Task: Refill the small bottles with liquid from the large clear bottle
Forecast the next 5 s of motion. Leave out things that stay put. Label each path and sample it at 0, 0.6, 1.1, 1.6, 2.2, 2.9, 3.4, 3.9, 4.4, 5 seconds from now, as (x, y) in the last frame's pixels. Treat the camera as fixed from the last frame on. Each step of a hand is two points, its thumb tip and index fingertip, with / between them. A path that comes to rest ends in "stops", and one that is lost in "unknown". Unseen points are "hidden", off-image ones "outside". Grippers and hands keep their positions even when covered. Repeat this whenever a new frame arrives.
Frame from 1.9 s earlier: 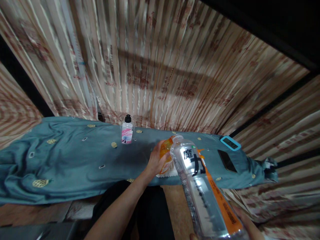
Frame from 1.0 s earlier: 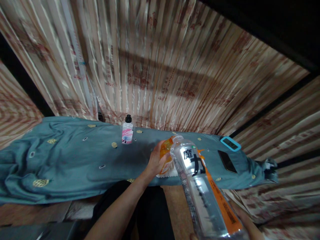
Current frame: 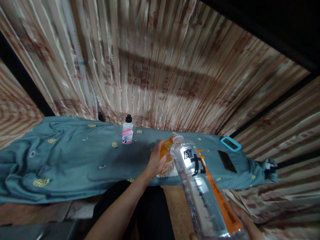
right hand: (235, 215)/(226, 200) (229, 208)/(225, 195) (241, 205)/(225, 197) (242, 205)/(226, 198) (216, 212)/(220, 197) (238, 205)/(227, 205) (232, 213)/(221, 198) (220, 205)/(215, 192) (226, 202)/(218, 204) (237, 203)/(222, 204)

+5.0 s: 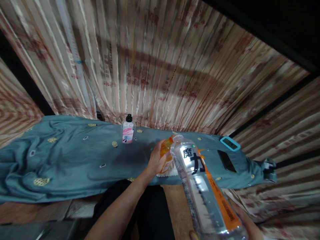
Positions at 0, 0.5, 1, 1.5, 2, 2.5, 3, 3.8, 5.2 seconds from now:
right hand: (236, 202)/(222, 203) (235, 202)/(222, 198) (226, 201)/(219, 197) (235, 201)/(223, 199) unknown

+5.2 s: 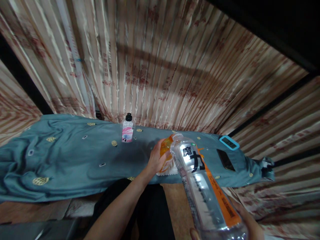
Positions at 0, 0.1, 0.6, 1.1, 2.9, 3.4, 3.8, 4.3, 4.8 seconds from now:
large clear bottle with orange label: (205, 189) (205, 189) (204, 188) (204, 188) hidden hidden (210, 188) (208, 187) (168, 172)
left hand: (169, 151)/(167, 141) (169, 151)/(167, 141) (169, 151)/(167, 140) (169, 151)/(167, 140) (173, 156)/(168, 141) (173, 160)/(168, 142) (172, 162)/(168, 142) (171, 162)/(164, 140) (148, 151)/(154, 135)
right hand: (197, 225)/(226, 201) (198, 225)/(224, 202) (216, 208)/(221, 198) (226, 206)/(222, 198) unknown

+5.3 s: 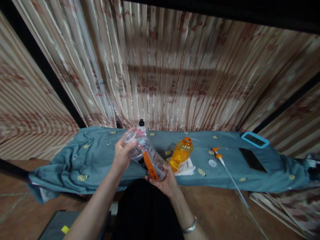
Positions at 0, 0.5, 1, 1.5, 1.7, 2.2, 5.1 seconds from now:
large clear bottle with orange label: (146, 156) (133, 148) stops
white tissue: (186, 169) (186, 169) (186, 169) (186, 169) (183, 169) hidden (177, 136)
left hand: (138, 138)/(135, 128) (136, 136)/(128, 127) (140, 138)/(127, 125) (183, 164)/(169, 143) (188, 162)/(177, 144) (186, 161)/(180, 149) (185, 160)/(176, 147)
right hand: (162, 161)/(153, 164) (151, 164)/(152, 160) (188, 180)/(186, 176) (190, 162)/(196, 155) (185, 159)/(189, 155) unknown

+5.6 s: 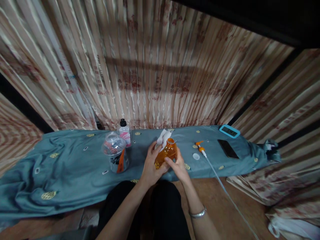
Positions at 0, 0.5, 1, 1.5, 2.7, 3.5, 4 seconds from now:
orange translucent bottle: (166, 155) (166, 156) (164, 158) (170, 157) (171, 154) (167, 146) (164, 153)
white tissue: (163, 138) (165, 141) (169, 137) (168, 141) (155, 156) (151, 151) (164, 135)
left hand: (166, 160)/(163, 145) (168, 148)/(165, 137) (172, 143)/(170, 136) (171, 144)/(169, 138) (155, 154)/(161, 155) (154, 147)/(159, 148) (158, 135)/(164, 138)
right hand: (165, 155)/(170, 144) (162, 152)/(167, 148) (164, 150)/(167, 147) (164, 154)/(168, 149) (172, 150)/(175, 147) (168, 139)/(170, 136) (163, 149)/(165, 144)

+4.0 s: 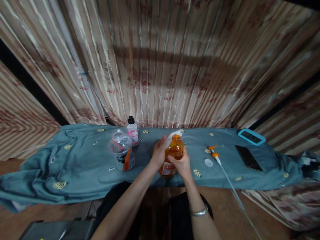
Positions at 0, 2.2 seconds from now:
right hand: (172, 151)/(173, 145) (177, 150)/(180, 146)

